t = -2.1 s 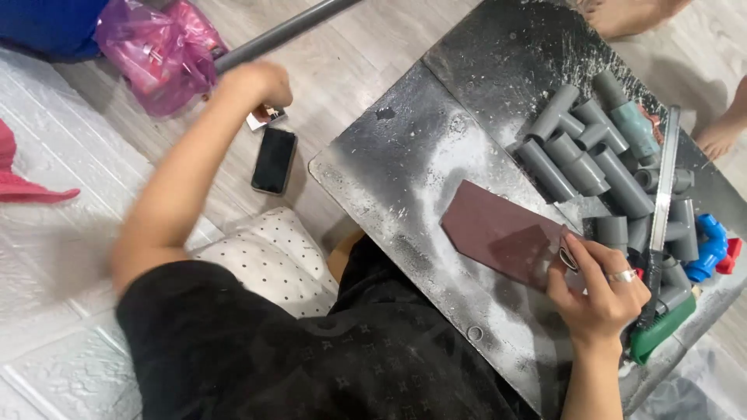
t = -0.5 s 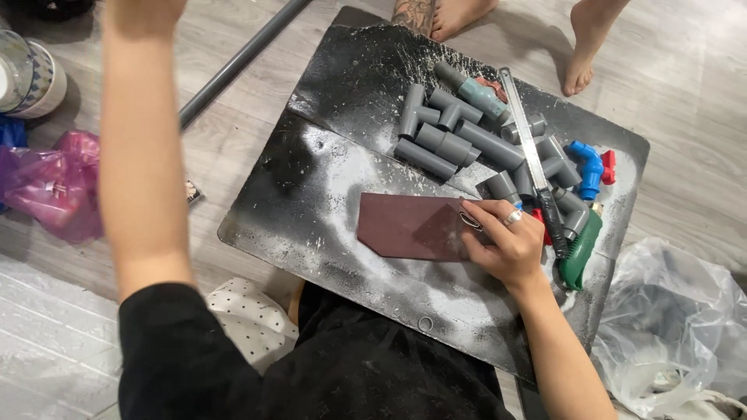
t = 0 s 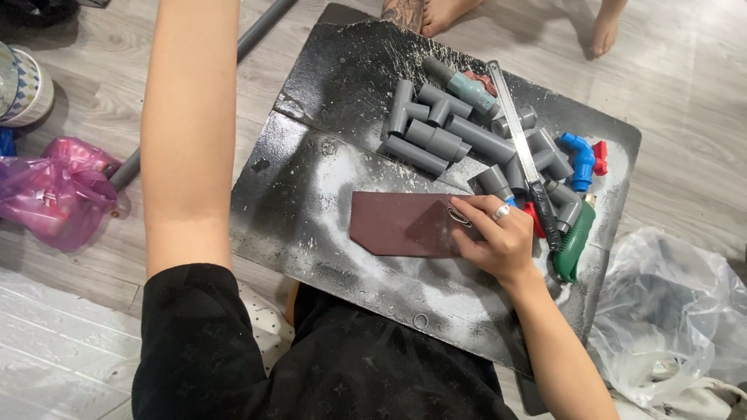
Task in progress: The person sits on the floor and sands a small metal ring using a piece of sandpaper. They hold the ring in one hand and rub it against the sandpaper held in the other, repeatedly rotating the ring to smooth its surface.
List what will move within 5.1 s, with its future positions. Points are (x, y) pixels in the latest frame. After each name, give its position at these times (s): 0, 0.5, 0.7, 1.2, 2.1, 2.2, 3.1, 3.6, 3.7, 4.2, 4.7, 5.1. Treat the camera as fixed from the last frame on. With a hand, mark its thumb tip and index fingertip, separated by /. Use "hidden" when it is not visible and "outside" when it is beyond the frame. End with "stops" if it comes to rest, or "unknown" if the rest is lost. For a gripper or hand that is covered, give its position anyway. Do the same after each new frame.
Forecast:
small metal ring: (459, 216) (462, 216) (470, 218) (438, 186) (451, 192) (450, 192) (450, 180) (454, 188) stops
small folded brown sandpaper piece: (460, 211) (462, 211) (472, 206) (460, 194) (485, 198) (483, 198) (476, 201) (477, 199) (475, 203) (468, 200) (465, 205) (462, 212)
right hand: (456, 216)/(454, 207) (459, 215)/(459, 207) (472, 213)/(467, 197) (461, 205)/(457, 195) (485, 211)/(480, 200) (484, 210)/(479, 201) (477, 213)/(469, 203) (475, 218)/(466, 205) (474, 220)/(466, 207) (470, 221)/(457, 207) (469, 222)/(456, 208) (470, 228)/(457, 213)

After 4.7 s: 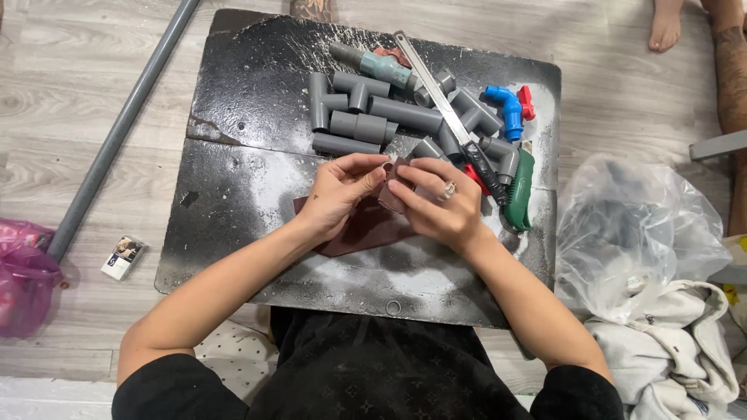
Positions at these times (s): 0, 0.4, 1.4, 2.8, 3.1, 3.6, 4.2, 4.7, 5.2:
right hand: (401, 206)/(386, 195) (401, 212)/(387, 200) (402, 212)/(388, 201) (393, 201)/(384, 194) (392, 196)/(385, 193) (394, 198)/(385, 190) (389, 217)/(388, 185) (385, 214)/(386, 186) (382, 214)/(386, 187)

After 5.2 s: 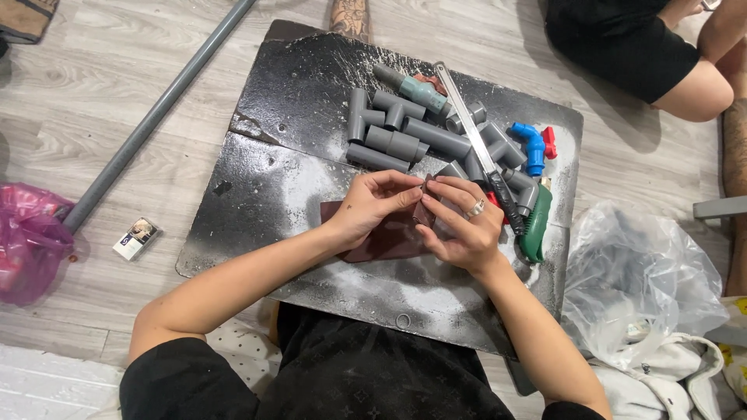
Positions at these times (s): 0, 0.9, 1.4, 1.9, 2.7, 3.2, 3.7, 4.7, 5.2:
small folded brown sandpaper piece: (425, 203) (427, 197) (438, 194) (446, 188) (464, 180) (449, 184) (432, 199) (434, 206) (447, 203)
left hand: (422, 191)/(421, 180) (420, 189)/(420, 177) (418, 193)/(417, 178) (422, 183)/(422, 170) (419, 181)/(424, 162) (420, 183)/(421, 161) (423, 199)/(427, 181) stops
right hand: (417, 224)/(424, 200) (417, 219)/(437, 188) (425, 215)/(438, 189) (430, 209)/(448, 188) (440, 191)/(467, 173) (425, 198)/(455, 186) (421, 222)/(435, 199) (427, 227)/(436, 206) (431, 227)/(441, 203)

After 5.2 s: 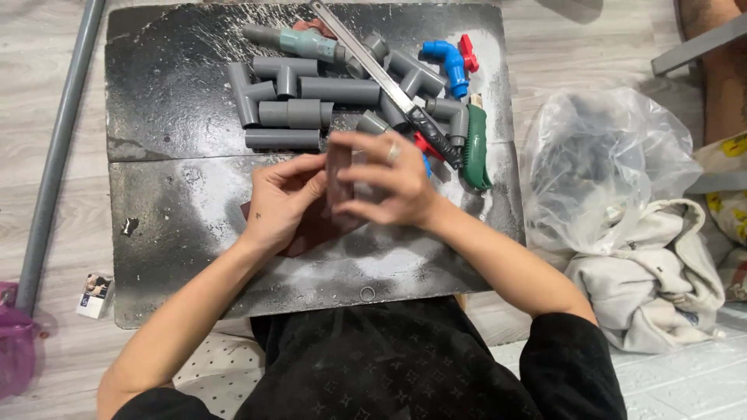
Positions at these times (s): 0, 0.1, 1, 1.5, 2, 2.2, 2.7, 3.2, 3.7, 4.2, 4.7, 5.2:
small folded brown sandpaper piece: (338, 176) (338, 178) (335, 171) (332, 173) (324, 178) (323, 177) (326, 180) (327, 178) (328, 184) (331, 184) (330, 184) (324, 185)
right hand: (330, 209)/(332, 179) (331, 209)/(334, 180) (320, 200)/(326, 177) (317, 201)/(325, 178) (318, 209)/(323, 178) (317, 208)/(324, 179) (318, 210)/(323, 183) (318, 208)/(326, 181) (319, 214)/(325, 186) (327, 211)/(332, 188) (322, 202)/(332, 190) (313, 205)/(324, 194)

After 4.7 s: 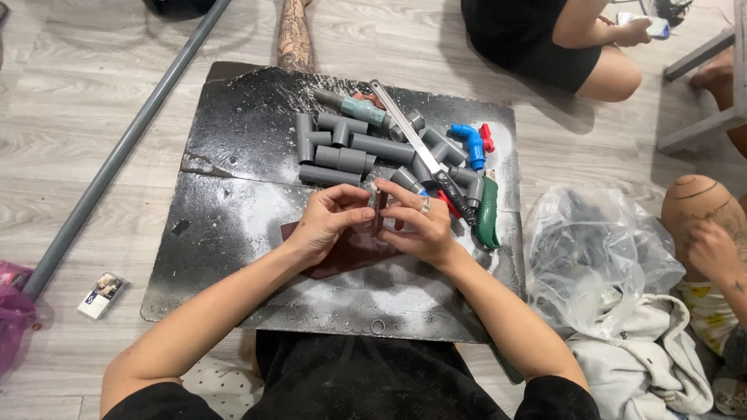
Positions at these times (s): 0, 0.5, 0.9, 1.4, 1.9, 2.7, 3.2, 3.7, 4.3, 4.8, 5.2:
left hand: (373, 213)/(369, 196) (373, 212)/(368, 195) (373, 210)/(370, 190) (373, 210)/(370, 191) (375, 209)/(371, 190) (374, 209)/(371, 191) (376, 208)/(372, 189) (375, 208)/(369, 188) (378, 206)/(370, 190) (380, 201)/(369, 182) (374, 202)/(364, 178)
right hand: (371, 224)/(382, 215) (365, 224)/(377, 216) (368, 225)/(382, 216) (371, 226)/(383, 215) (371, 225)/(383, 215) (372, 228)/(387, 217) (371, 225)/(390, 215) (368, 227)/(377, 212) (374, 215)/(396, 217) (370, 214)/(397, 187) (370, 221)/(388, 186)

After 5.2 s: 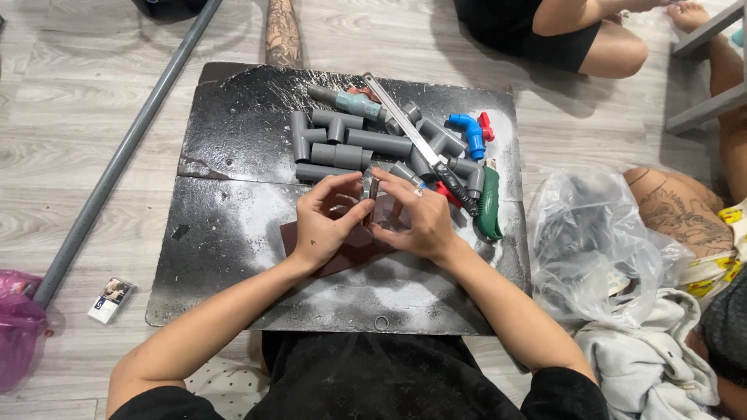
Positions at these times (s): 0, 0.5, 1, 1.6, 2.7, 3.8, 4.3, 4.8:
small metal ring: (366, 186) (355, 192) (350, 186) hidden (362, 187) (365, 189) (366, 187) (373, 184)
small folded brown sandpaper piece: (372, 198) (389, 200) (385, 203) (382, 207) (380, 206) (378, 206) (382, 203) (382, 200)
left hand: (370, 200)/(359, 176) (361, 192)/(362, 181) (349, 188)/(353, 179) (334, 179)/(355, 184) (360, 194)/(362, 172) (365, 200)/(362, 175) (370, 201)/(361, 176) (371, 195)/(371, 178)
right hand: (367, 219)/(382, 183) (388, 215)/(397, 198) (383, 222)/(391, 201) (381, 224)/(389, 204) (379, 224)/(388, 204) (378, 227)/(385, 205) (378, 222)/(388, 202) (380, 218)/(383, 199)

